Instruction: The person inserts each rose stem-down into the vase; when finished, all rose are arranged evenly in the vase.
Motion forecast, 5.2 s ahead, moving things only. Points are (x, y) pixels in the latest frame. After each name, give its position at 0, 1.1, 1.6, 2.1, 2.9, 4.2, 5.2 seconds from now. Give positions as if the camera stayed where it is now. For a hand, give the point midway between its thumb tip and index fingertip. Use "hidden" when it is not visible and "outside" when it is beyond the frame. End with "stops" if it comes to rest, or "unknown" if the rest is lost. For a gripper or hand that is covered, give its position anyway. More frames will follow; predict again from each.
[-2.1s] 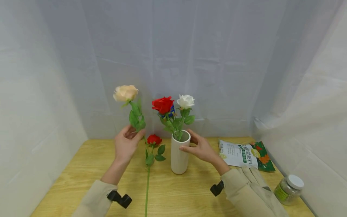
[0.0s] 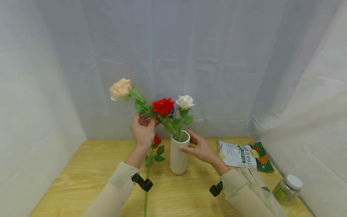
peach rose: (142, 105) (165, 120) (163, 121) (162, 122) (168, 123) stops
left hand: (150, 113) (169, 128) (168, 130) (163, 129) (170, 130) (170, 131) (144, 148)

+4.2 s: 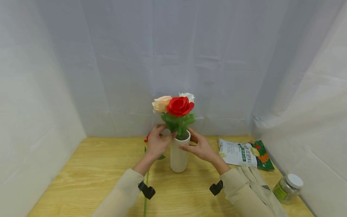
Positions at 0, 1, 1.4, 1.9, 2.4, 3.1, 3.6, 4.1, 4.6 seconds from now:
red rose: (148, 172) (148, 172) (148, 172) (148, 172) (149, 165) (149, 163) (149, 155) (149, 144) (145, 138)
left hand: (170, 129) (143, 146) (142, 156) (143, 160) (144, 162) (141, 163) (142, 156) (145, 148) (144, 142)

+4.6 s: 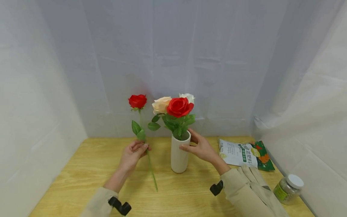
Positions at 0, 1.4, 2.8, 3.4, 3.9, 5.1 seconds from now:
red rose: (143, 138) (118, 107) (138, 105) (158, 112) (166, 116) (169, 121)
left hand: (144, 143) (128, 113) (147, 113) (161, 121) (166, 126) (167, 132)

